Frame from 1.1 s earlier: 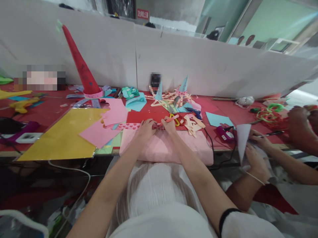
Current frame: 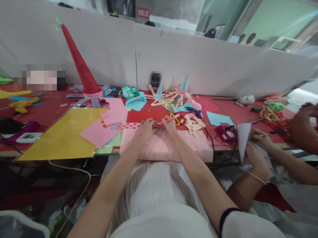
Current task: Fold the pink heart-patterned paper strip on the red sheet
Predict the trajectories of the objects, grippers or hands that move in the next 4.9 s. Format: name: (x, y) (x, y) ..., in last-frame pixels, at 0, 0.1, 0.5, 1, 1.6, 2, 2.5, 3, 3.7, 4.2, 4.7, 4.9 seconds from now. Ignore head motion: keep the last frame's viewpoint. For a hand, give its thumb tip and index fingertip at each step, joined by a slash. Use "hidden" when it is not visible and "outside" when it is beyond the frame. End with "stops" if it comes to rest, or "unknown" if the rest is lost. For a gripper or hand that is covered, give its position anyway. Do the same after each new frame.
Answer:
red marker pen: (169, 120) (170, 119) (176, 118) (176, 119) (170, 120) stops
left hand: (155, 127)/(157, 123) (155, 127)/(157, 123) (147, 119)/(150, 118) (155, 126)/(156, 123) (154, 127)/(155, 123) (155, 127)/(156, 123) stops
right hand: (162, 119)/(166, 122) (163, 118)/(167, 121) (167, 114)/(169, 119) (170, 113)/(169, 118) (161, 115)/(166, 121) (161, 115)/(166, 121) (163, 114)/(168, 120) (163, 118)/(167, 121) stops

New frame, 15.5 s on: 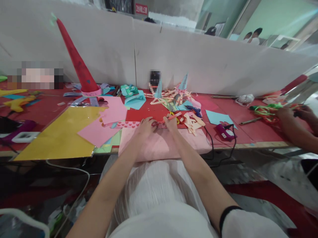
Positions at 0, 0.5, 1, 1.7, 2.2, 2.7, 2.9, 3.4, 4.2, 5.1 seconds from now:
red marker pen: (171, 118) (170, 118) (192, 120) (191, 121) (177, 118) (177, 118) (177, 118) (177, 119) (172, 119) (170, 118)
left hand: (155, 125)/(157, 123) (155, 126)/(157, 123) (125, 110)/(134, 104) (152, 114)/(157, 111) (163, 131)/(165, 125) (155, 123)/(154, 117) (156, 125)/(155, 119) (129, 111)/(137, 109) (153, 125)/(154, 121) (154, 126)/(154, 119)
right hand: (164, 117)/(167, 120) (163, 118)/(167, 120) (193, 113)/(187, 116) (191, 114)/(187, 117) (169, 110)/(168, 116) (169, 109)/(170, 115) (169, 110)/(169, 116) (169, 111)/(169, 116) (163, 113)/(166, 120) (161, 114)/(166, 119)

